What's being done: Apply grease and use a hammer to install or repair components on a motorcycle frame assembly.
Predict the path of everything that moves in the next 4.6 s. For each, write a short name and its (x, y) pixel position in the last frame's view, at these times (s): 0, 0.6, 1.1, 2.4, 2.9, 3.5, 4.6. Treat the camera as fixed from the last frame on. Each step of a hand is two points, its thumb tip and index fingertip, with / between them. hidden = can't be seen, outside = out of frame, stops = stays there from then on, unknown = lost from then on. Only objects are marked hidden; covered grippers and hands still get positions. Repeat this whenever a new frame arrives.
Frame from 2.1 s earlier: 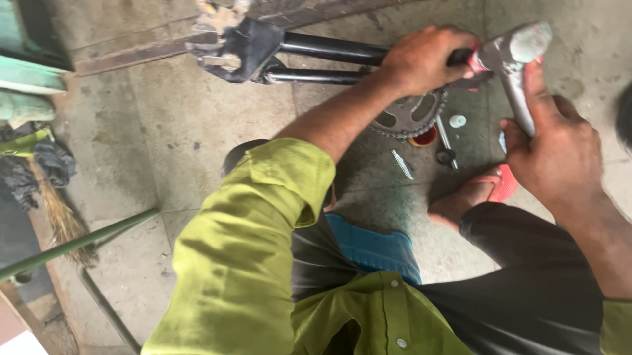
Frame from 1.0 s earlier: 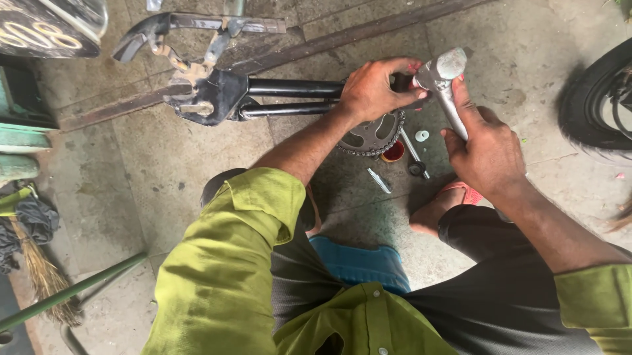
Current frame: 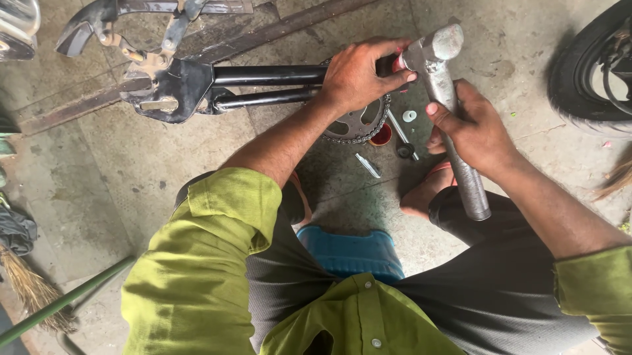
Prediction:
steel hammer: (444, 104) (446, 99) (447, 96) (482, 85) (439, 99) (450, 113) (453, 108)
pink cloth rag: hidden hidden hidden hidden hidden (271, 145) (404, 174)
greased white plastic bushing: (402, 62) (398, 63) (400, 64) (407, 62) (396, 66) (416, 62) (420, 47)
black motorcycle swingarm: (269, 83) (266, 83) (268, 80) (271, 84) (260, 86) (274, 69) (291, 70)
left hand: (413, 79)/(410, 41) (408, 81)/(407, 45) (411, 80)/(408, 52) (409, 84)/(410, 50) (398, 87)/(392, 63) (233, 183)/(260, 173) (354, 160)/(381, 163)
right hand: (430, 105)/(438, 107) (427, 98)/(439, 111) (427, 97)/(440, 108) (457, 76)/(460, 79) (440, 113)/(443, 95) (456, 126)/(456, 105) (404, 154)/(386, 142)

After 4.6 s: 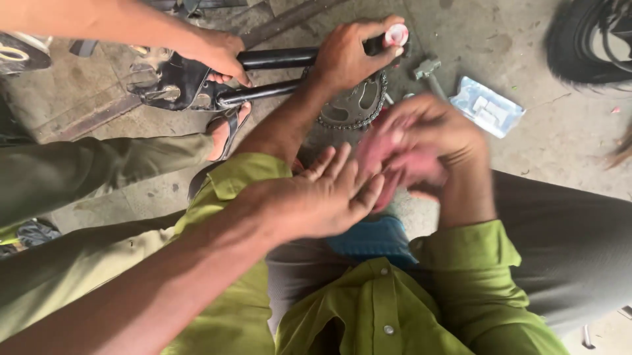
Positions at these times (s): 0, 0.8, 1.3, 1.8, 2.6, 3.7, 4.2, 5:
steel hammer: (437, 91) (437, 91) (437, 91) (437, 91) (437, 91) (437, 91) (437, 91) (456, 48)
pink cloth rag: (395, 161) (377, 177) (371, 182) (371, 185) (446, 31) (403, 36) (412, 34) (403, 38)
greased white plastic bushing: (397, 35) (386, 43) (383, 41) (387, 40) (399, 42) hidden hidden hidden
black motorcycle swingarm: (276, 69) (300, 69) (302, 63) (308, 56) (317, 64) (316, 64) (310, 63) (310, 68)
left hand: (344, 150)/(370, 151) (389, 57)/(386, 23) (389, 55)/(381, 23) (393, 54)/(385, 23) (405, 59)/(394, 30) (418, 66)/(390, 14) (418, 57)/(387, 17) (413, 62)/(381, 24)
right hand: (392, 141)/(376, 132) (368, 164)/(382, 157) (387, 158)/(387, 150) (384, 169)/(389, 161) (450, 21)/(453, 21) (396, 51)/(408, 28) (467, 23)/(461, 25) (449, 69)/(456, 76)

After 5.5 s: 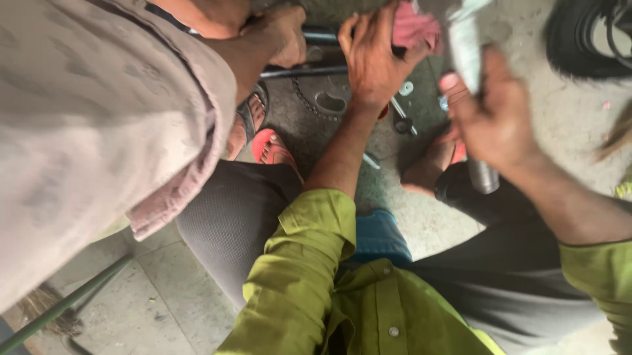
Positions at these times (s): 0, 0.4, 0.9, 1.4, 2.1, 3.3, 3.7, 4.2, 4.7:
steel hammer: (468, 74) (453, 79) (464, 76) (477, 64) (464, 71) (465, 74) (460, 67) (476, 55) (480, 51)
right hand: (449, 78)/(463, 72) (433, 81)/(451, 77) (442, 90)/(467, 82) (446, 81)/(474, 67) (438, 82)/(463, 75) (438, 82)/(467, 72) (431, 76)/(458, 64) (440, 67)/(468, 53) (441, 64)/(471, 46)

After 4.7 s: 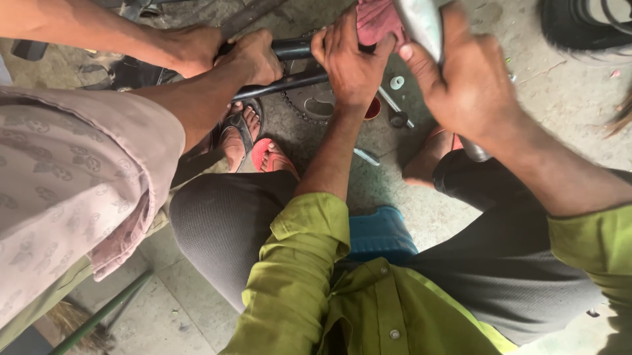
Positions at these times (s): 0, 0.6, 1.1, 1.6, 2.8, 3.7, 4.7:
steel hammer: (428, 41) (408, 65) (419, 56) (415, 55) (418, 46) (417, 48) (410, 66)
pink cloth rag: (377, 22) (393, 22) (374, 29) (370, 29) (372, 26) (371, 31) (374, 39)
black motorcycle swingarm: (290, 57) (291, 64) (289, 62) (287, 58) (285, 61) (287, 65) (289, 73)
left hand: (389, 34)/(357, 4) (384, 39)/(356, 17) (391, 39)/(355, 12) (385, 39)/(356, 12) (386, 43)/(353, 13) (385, 42)/(353, 14) (387, 46)/(352, 27)
right hand: (401, 57)/(431, 33) (393, 74)/(420, 56) (398, 66)/(428, 52) (397, 68)/(426, 47) (395, 60)/(425, 48) (395, 64)/(425, 46) (390, 72)/(414, 60)

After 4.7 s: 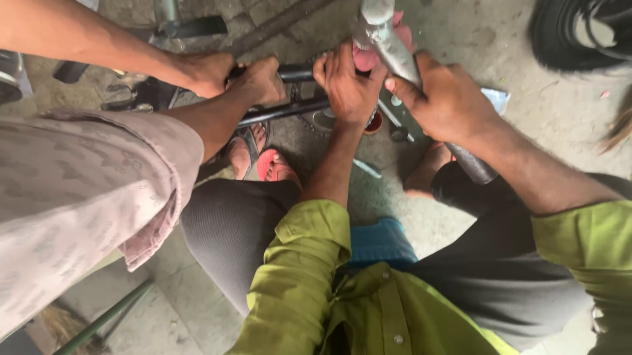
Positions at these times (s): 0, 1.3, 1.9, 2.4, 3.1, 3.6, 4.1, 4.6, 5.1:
steel hammer: (409, 74) (431, 61) (435, 63) (434, 65) (430, 68) (456, 61) (472, 83) (454, 116) (470, 135)
pink cloth rag: (375, 49) (387, 34) (393, 35) (395, 35) (394, 35) (425, 25) (466, 78) (487, 104) (482, 113)
greased white plastic bushing: hidden (375, 56) (372, 44) (377, 44) (371, 48) (368, 46) (366, 47) (361, 42) (359, 41)
clean white plastic bushing: (396, 100) (396, 100) (396, 100) (396, 100) (396, 100) (396, 100) (396, 100) (396, 100) (407, 90)
black motorcycle swingarm: (294, 81) (304, 80) (302, 81) (303, 81) (301, 82) (303, 80) (313, 87) stops
left hand: (387, 56)/(354, 37) (393, 58)/(347, 24) (381, 55)/(363, 32) (383, 57)/(365, 36) (391, 61)/(370, 31) (385, 55)/(365, 32) (381, 47)/(361, 33) (376, 42)/(356, 36) (370, 46)/(353, 38)
right hand: (390, 79)/(413, 68) (402, 19)/(405, 26) (406, 22)/(407, 37) (416, 21)/(406, 30) (398, 43)/(401, 55) (447, 9)/(443, 26) (450, 107)/(484, 94) (447, 120)/(471, 111) (406, 115)/(402, 92)

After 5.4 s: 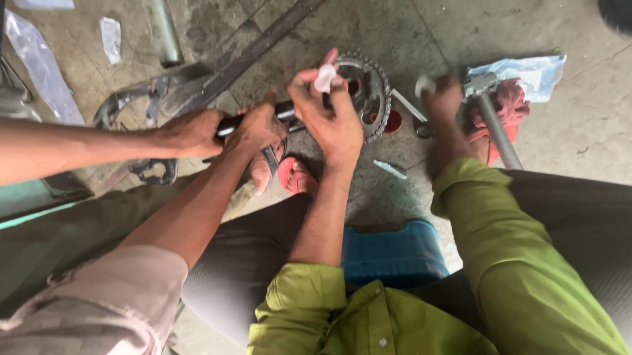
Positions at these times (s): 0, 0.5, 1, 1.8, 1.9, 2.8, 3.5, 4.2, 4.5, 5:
greased white plastic bushing: (326, 78) (321, 72) (309, 80) (379, 167) (381, 173) (372, 184) (355, 207) hidden hidden hidden
clean white plastic bushing: (425, 87) (363, 65) (350, 81) (356, 84) (357, 87) (357, 98) (331, 94) hidden hidden hidden
black motorcycle swingarm: (282, 114) (282, 114) (282, 114) (282, 114) (282, 114) (282, 114) (282, 114) (233, 174) (240, 225) (292, 250)
left hand: (335, 82)/(318, 74) (330, 73)/(293, 44) (305, 76)/(284, 50) (389, 170)/(374, 152) (387, 178)/(379, 159) (373, 188)/(365, 175) (362, 167)/(347, 153) (279, 152)/(271, 144) (200, 227)/(188, 223) (198, 297)/(181, 299)
right hand: (426, 88)/(431, 77) (367, 52)/(373, 46) (351, 83)/(357, 68) (377, 85)/(367, 81) (370, 87)/(368, 84) (377, 104)/(368, 100) (347, 104)/(347, 95) unknown

